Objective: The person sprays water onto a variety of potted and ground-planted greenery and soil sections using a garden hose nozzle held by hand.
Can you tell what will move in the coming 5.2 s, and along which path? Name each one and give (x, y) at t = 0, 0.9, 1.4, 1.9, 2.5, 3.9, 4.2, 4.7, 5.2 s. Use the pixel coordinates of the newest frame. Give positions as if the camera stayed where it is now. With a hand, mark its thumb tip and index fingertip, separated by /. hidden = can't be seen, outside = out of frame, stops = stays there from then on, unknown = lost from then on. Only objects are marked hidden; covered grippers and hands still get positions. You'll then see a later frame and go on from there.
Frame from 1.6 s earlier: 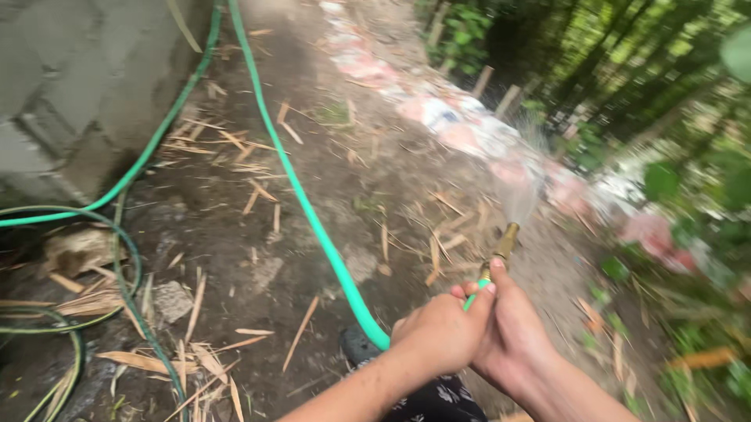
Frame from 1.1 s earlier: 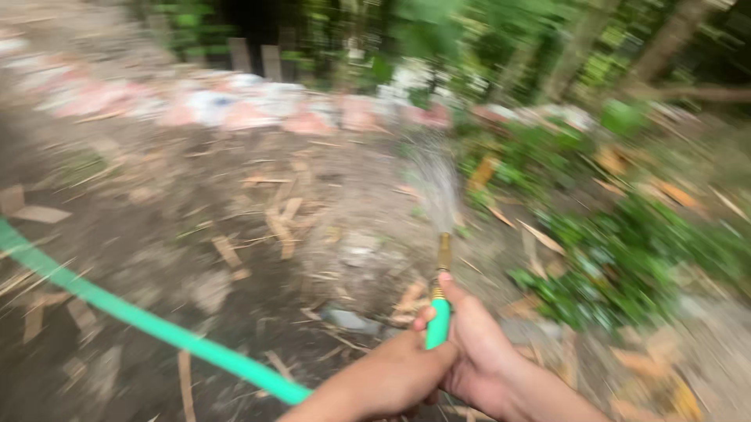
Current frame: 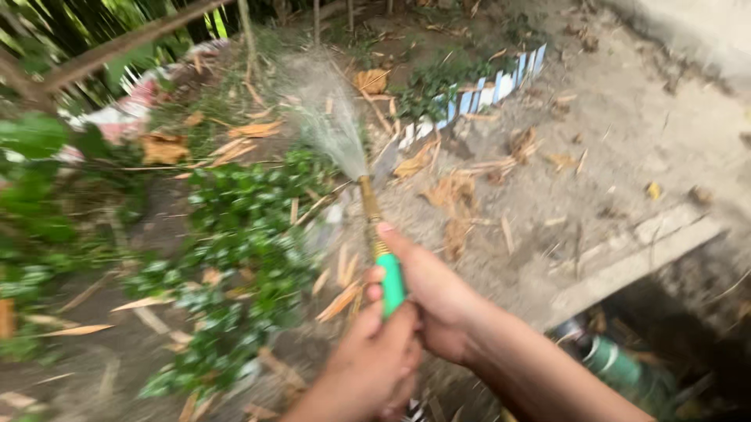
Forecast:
green garden hose with brass nozzle: (388, 274) (542, 57) outside outside outside outside outside outside outside
left hand: (410, 310)/(413, 333) (545, 67)/(548, 80) outside/(587, 2) outside outside outside/(619, 6) outside/(638, 1) outside outside
right hand: (386, 230)/(385, 280) (541, 36)/(540, 50) (575, 23)/(566, 25) outside outside outside outside outside outside

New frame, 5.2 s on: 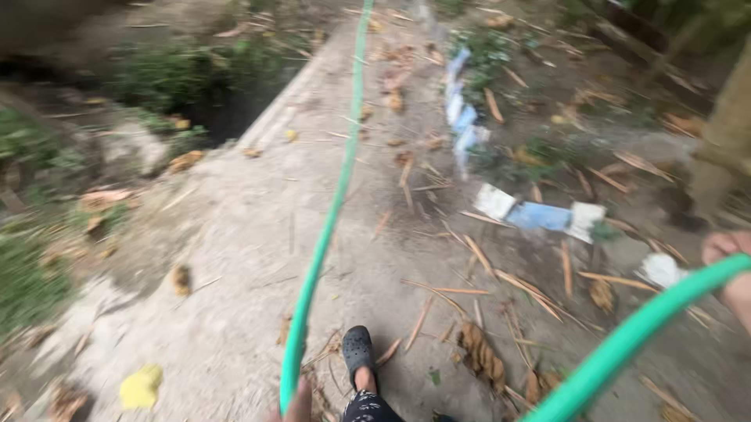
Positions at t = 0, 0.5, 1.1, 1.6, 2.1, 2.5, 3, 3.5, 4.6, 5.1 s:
green garden hose with brass nozzle: (645, 322) (564, 288) (595, 162) (540, 125) (520, 44) (535, 11) (466, 21) outside (479, 83) (527, 120)
left hand: (291, 356)/(303, 369) (235, 388)/(247, 391) (329, 72)/(332, 78) (345, 130)/(341, 140) (421, 65)/(426, 93) outside/(559, 10) outside outside (472, 49)/(475, 96) (559, 94)/(537, 103)
right hand: (748, 226)/(737, 234) (649, 199)/(641, 207) outside (706, 60)/(638, 85) outside/(559, 5) outside/(528, 3) outside outside (487, 68)/(497, 66) (541, 103)/(545, 102)

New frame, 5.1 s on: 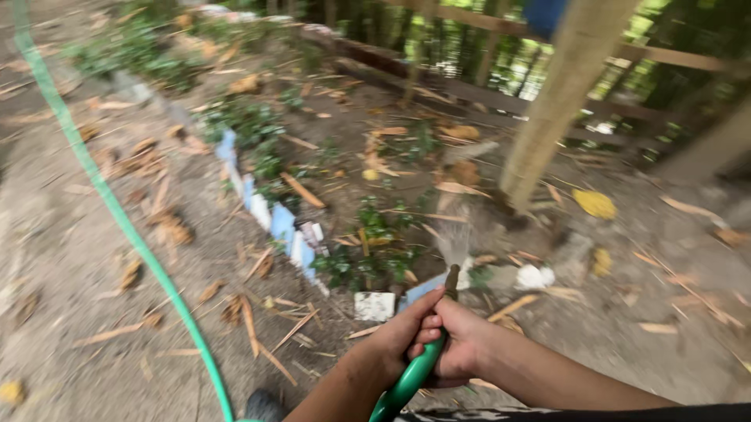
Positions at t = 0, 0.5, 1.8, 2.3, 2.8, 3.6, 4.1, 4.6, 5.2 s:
green garden hose with brass nozzle: (427, 354) (488, 376) (510, 396) (514, 377) (504, 371) (422, 337) (391, 336) (391, 351) (424, 357)
left hand: (440, 288)/(421, 317) (500, 311)/(482, 338) (533, 340)/(511, 357) (530, 325)/(506, 349) (528, 325)/(509, 364) (407, 310)/(425, 341) (381, 318)/(386, 344) (394, 308)/(392, 363) (437, 322)/(434, 376)
right hand: (419, 300)/(434, 314) (479, 322)/(500, 342) (504, 354)/(521, 368) (505, 338)/(524, 352) (489, 324)/(494, 348) (413, 297)/(408, 334) (381, 303)/(382, 327) (380, 312)/(368, 344) (410, 321)/(404, 354)

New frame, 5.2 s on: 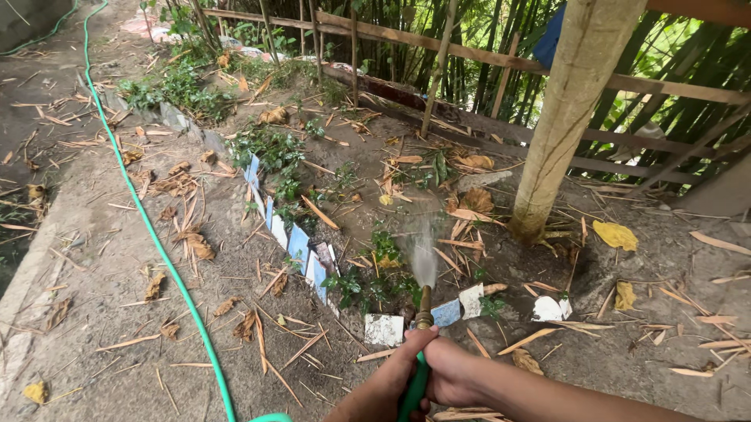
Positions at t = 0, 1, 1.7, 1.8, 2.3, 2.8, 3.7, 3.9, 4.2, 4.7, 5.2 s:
green garden hose with brass nozzle: (421, 363) (378, 382) (374, 391) (374, 392) (373, 401) (375, 394) (381, 387) (384, 388) (383, 389) (373, 389) (286, 346)
left hand: (433, 327)/(429, 381) (370, 331)/(385, 370) (355, 336)/(369, 383) (353, 336)/(367, 386) (354, 340)/(370, 387) (359, 338)/(376, 384) (365, 335)/(387, 377) (367, 334)/(389, 377) (358, 331)/(379, 379) (350, 332)/(365, 381) (269, 294)/(281, 335)
right hand: (410, 330)/(402, 360) (356, 345)/(357, 363) (355, 353)/(355, 374) (354, 352)/(355, 375) (338, 354)/(353, 381) (348, 350)/(351, 374) (365, 353)/(363, 372) (365, 351)/(363, 370) (362, 353)/(359, 361) (356, 355)/(354, 366) (277, 316)/(275, 331)

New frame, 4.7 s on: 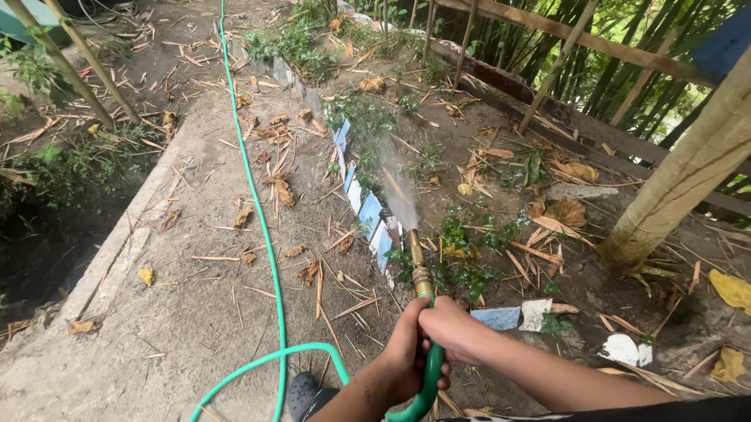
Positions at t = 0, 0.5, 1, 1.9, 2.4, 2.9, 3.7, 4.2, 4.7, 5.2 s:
green garden hose with brass nozzle: (434, 355) (361, 292) (260, 245) (306, 163) (320, 136) (326, 149) (330, 152) (325, 154) (318, 153) (311, 150)
left hand: (424, 296)/(430, 345) (356, 242)/(360, 281) (256, 194)/(265, 223) (305, 129)/(311, 148) (320, 102)/(327, 121) (326, 123)/(333, 144) (333, 124)/(335, 144) (326, 126)/(329, 146) (314, 122)/(321, 143) (306, 119)/(317, 139)
right hand: (423, 320)/(419, 329) (356, 265)/(352, 276) (264, 215)/(265, 226) (309, 147)/(308, 159) (324, 122)/(321, 130) (324, 135)/(321, 142) (332, 142)/(328, 146) (325, 141)/(323, 148) (316, 140)/(313, 144) (309, 135)/(308, 140)

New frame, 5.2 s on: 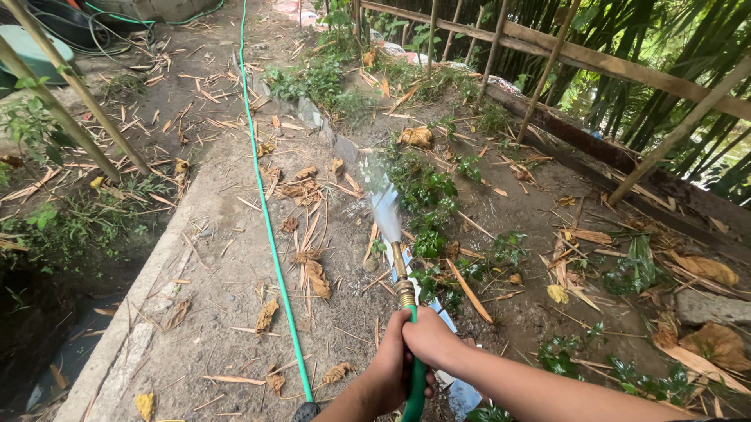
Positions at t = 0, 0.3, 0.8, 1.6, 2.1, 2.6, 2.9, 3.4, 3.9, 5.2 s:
green garden hose with brass nozzle: (417, 369) (417, 367) (422, 368) (420, 364) (419, 360) (414, 361) (405, 361) (393, 356) (385, 353) (414, 363)
left hand: (405, 310)/(429, 354) (406, 308)/(431, 353) (414, 307)/(437, 353) (414, 299)/(436, 346) (416, 298)/(436, 339) (406, 298)/(428, 339) (394, 297)/(419, 339) (381, 292)/(406, 329) (372, 288)/(395, 328) (409, 299)/(428, 337)
right hand: (405, 326)/(403, 334) (406, 325)/(404, 333) (412, 325)/(408, 331) (410, 321)/(403, 321) (410, 317)/(403, 318) (402, 318)/(393, 319) (391, 315)/(386, 319) (373, 308)/(372, 315) (363, 304)/(364, 309) (399, 312)/(397, 318)

